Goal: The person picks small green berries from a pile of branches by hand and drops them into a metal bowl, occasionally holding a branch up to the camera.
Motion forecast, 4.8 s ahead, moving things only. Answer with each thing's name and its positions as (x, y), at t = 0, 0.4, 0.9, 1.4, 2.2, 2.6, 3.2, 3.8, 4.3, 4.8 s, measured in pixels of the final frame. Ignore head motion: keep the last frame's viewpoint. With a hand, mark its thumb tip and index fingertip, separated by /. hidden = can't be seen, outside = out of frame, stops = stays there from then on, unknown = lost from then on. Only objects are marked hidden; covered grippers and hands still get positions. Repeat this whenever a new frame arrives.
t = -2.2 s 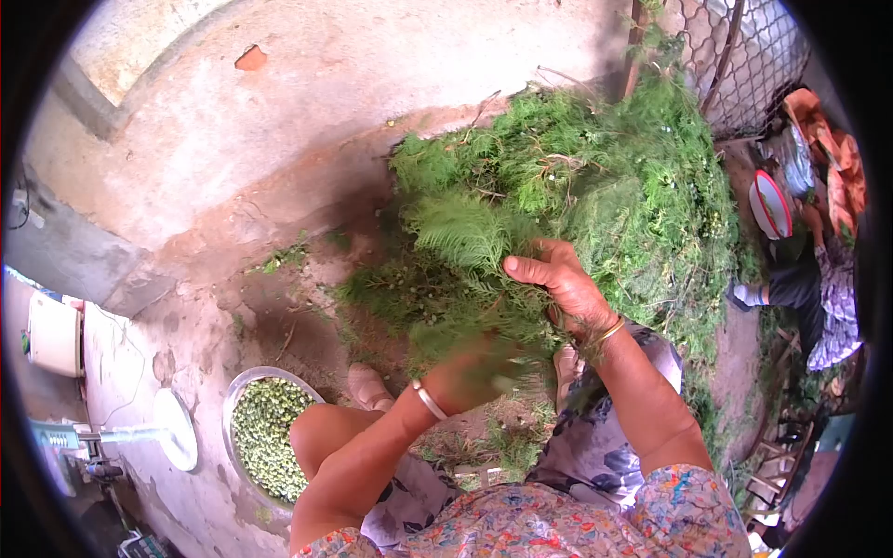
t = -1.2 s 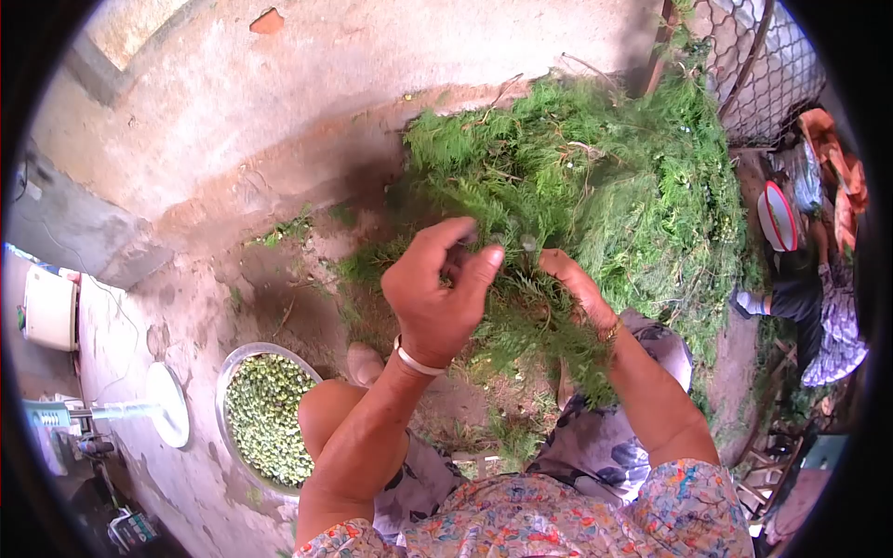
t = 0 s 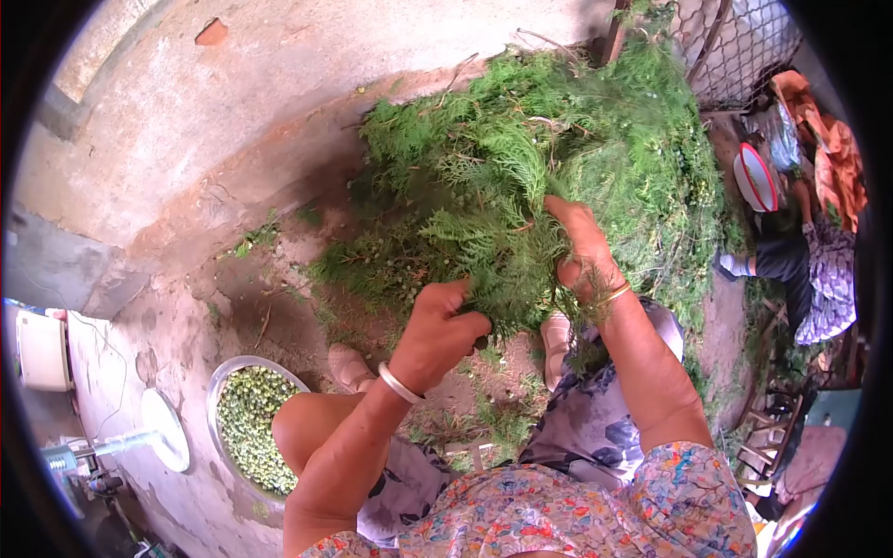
leafy green cypress branch: (513, 244) (516, 251) (548, 240) (477, 256) (540, 244) (496, 270) (490, 273) (488, 243) (488, 245) (524, 228)
handful of small green berries: hidden hidden hidden hidden (394, 291) (385, 289) (371, 286) hidden hidden (334, 247)
left hand: (486, 322)/(498, 314) (484, 319)/(491, 302) (426, 252)/(441, 260) (480, 274)/(465, 255) (405, 248)/(414, 243) (462, 252)/(456, 240) (376, 240)/(389, 244) (439, 271)/(436, 244) (447, 262)/(438, 255) (312, 224)/(334, 212)
right hand: (545, 227)/(541, 201) (542, 209)/(530, 210) (559, 227)/(532, 220) (491, 244)/(482, 249) (539, 218)/(522, 225) (508, 259)/(488, 247) (498, 248)/(514, 261) (496, 251)/(517, 258) (497, 247)/(523, 255) (551, 199)/(524, 204)

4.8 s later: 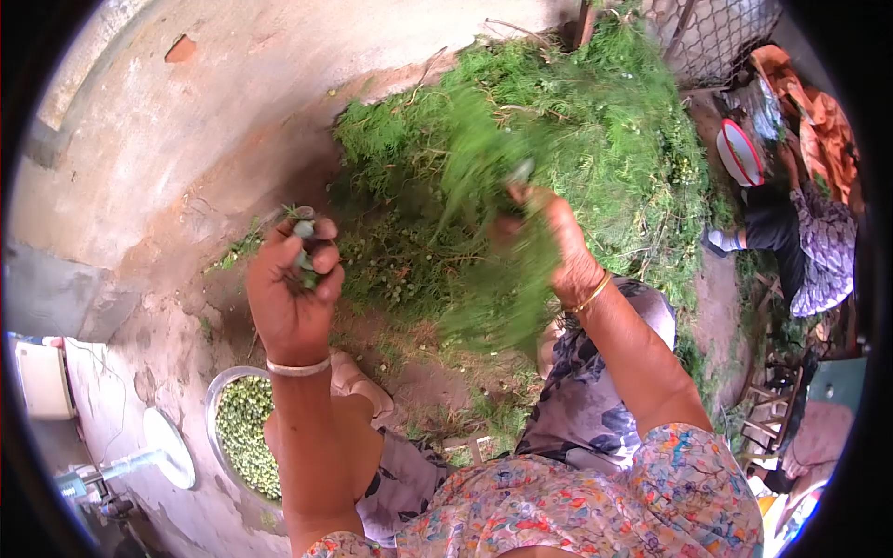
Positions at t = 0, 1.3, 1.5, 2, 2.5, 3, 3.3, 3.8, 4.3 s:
leafy green cypress branch: (495, 216) (457, 292) (471, 283) (560, 233) (572, 238) (489, 338) (526, 320) (648, 289) (727, 468)
handful of small green berries: (303, 251) hidden hidden (186, 361) hidden hidden hidden hidden hidden
left hand: (280, 230)/(301, 216) (416, 265)/(403, 254) (314, 228)/(304, 230) (174, 334)/(179, 334) (199, 434)/(174, 426) (480, 421)/(475, 414) (488, 424)/(491, 411) (477, 428)/(464, 411) (466, 411)/(465, 406)
right hand: (520, 185)/(494, 192) (440, 256)/(456, 277) (455, 252)/(462, 275) (572, 228)/(527, 254) (586, 233)/(525, 250) (542, 335)/(480, 357) (496, 414)/(497, 383) (632, 389)/(602, 363) (733, 487)/(748, 482)

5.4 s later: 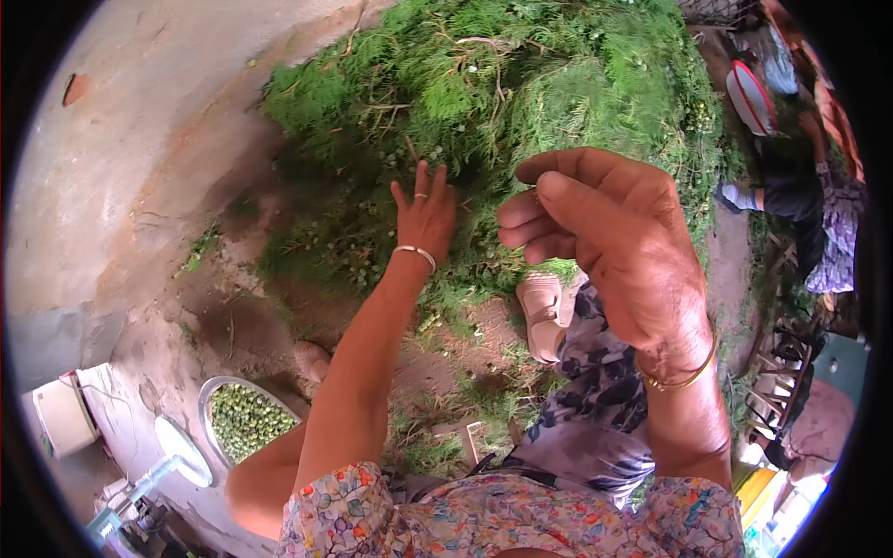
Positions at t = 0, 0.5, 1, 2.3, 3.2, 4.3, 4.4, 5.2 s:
cypress branch with long bare stem: (419, 174) (378, 166) (292, 210) (338, 261) (331, 313) (363, 304) (359, 311) (342, 331)
handful of small green berries: hidden hidden hidden hidden hidden (232, 336) (225, 338) (181, 350)
left hand: (440, 213)/(446, 195) (367, 229)/(360, 225) (309, 314)/(301, 302) (296, 303)/(272, 284) (292, 303)/(300, 317) (239, 339)/(238, 322) (292, 356)/(282, 337) (151, 316)/(166, 315)
right hand: (549, 176)/(523, 179) (532, 198)/(511, 208) (355, 261)/(366, 246) (375, 214)/(365, 219) (347, 315)/(348, 290) (368, 292)/(398, 219) (360, 296)/(386, 227) (381, 287)/(383, 277)

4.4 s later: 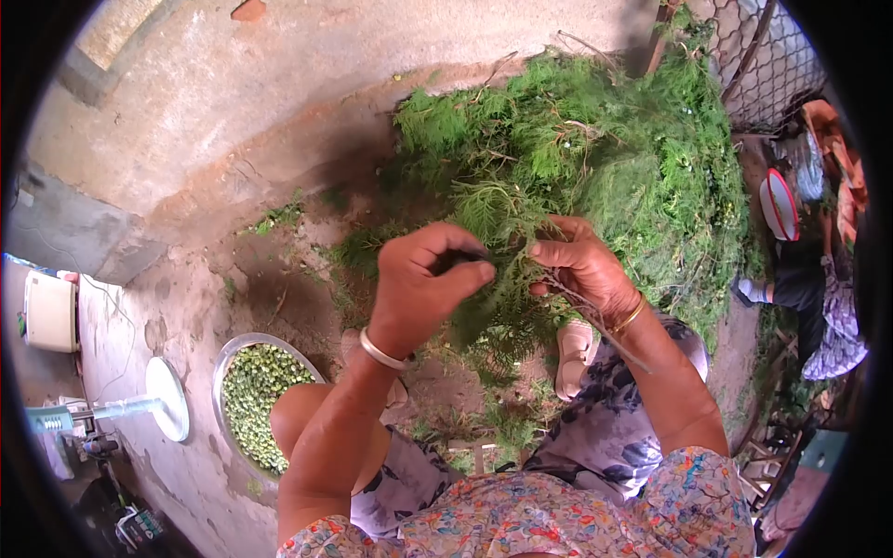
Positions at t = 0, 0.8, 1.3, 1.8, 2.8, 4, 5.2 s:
cypress branch with long bare stem: (513, 258) (515, 257) (514, 267) (529, 266) (497, 253) (518, 280) (558, 255)
handful of small green berries: (431, 236) (375, 236) hidden hidden hidden hidden hidden
left hand: (477, 263)/(475, 249) (367, 198)/(377, 205) (484, 246)/(488, 241) (498, 271)/(499, 278) (487, 261)/(494, 270) (500, 273)/(489, 270) (226, 376)/(218, 366)
right hand: (532, 240)/(530, 221) (551, 234)/(538, 239) (545, 240)/(529, 239) (558, 202)/(551, 213) (508, 290)/(517, 247) (540, 276)/(535, 264) (615, 222)/(619, 224)

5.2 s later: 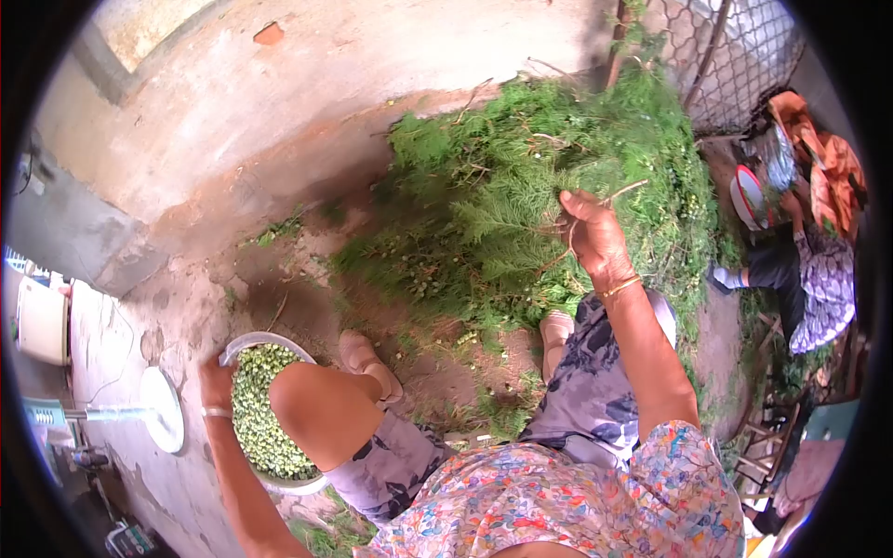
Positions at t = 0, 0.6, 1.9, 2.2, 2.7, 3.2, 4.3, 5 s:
cypress branch with long bare stem: (523, 223) (713, 313) hidden hidden hidden hidden hidden hidden
cypress branch with pale berry clusters: hidden hidden (501, 251) (501, 251) (501, 251) (503, 253) (492, 184) (504, 181)
left hand: (232, 361)/(225, 352) (352, 321)/(353, 310) (482, 319)/(485, 306) (490, 308)/(492, 300) (488, 326)/(492, 312) (495, 300)/(489, 287) (489, 271)/(480, 240) (501, 273)/(505, 246)
right hand: (566, 193)/(569, 195) (743, 335)/(740, 338) (548, 204)/(552, 202) (551, 204)/(553, 200) (553, 215)/(555, 210) (555, 209)/(556, 209) (514, 213)/(504, 210) (517, 228)/(505, 201)

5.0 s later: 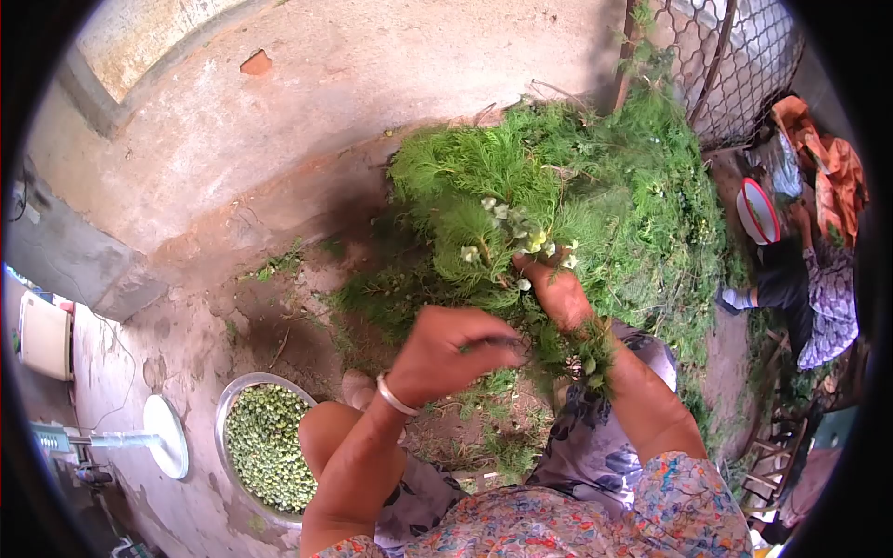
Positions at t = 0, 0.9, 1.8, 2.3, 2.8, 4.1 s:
cypress branch with pale berry clusters: (513, 244) (501, 257) (516, 280) (516, 284) (519, 279) (508, 274)
left hand: (511, 354)/(515, 324) (441, 277)/(437, 273) (482, 314)/(471, 299) (467, 308)/(458, 308) (476, 305)/(470, 306) (482, 289)/(486, 303)
right hand: (526, 284)/(513, 253) (506, 276)/(501, 277) (527, 299)/(513, 273) (522, 302)/(507, 275) (521, 292)/(508, 269) (506, 285)/(499, 273)

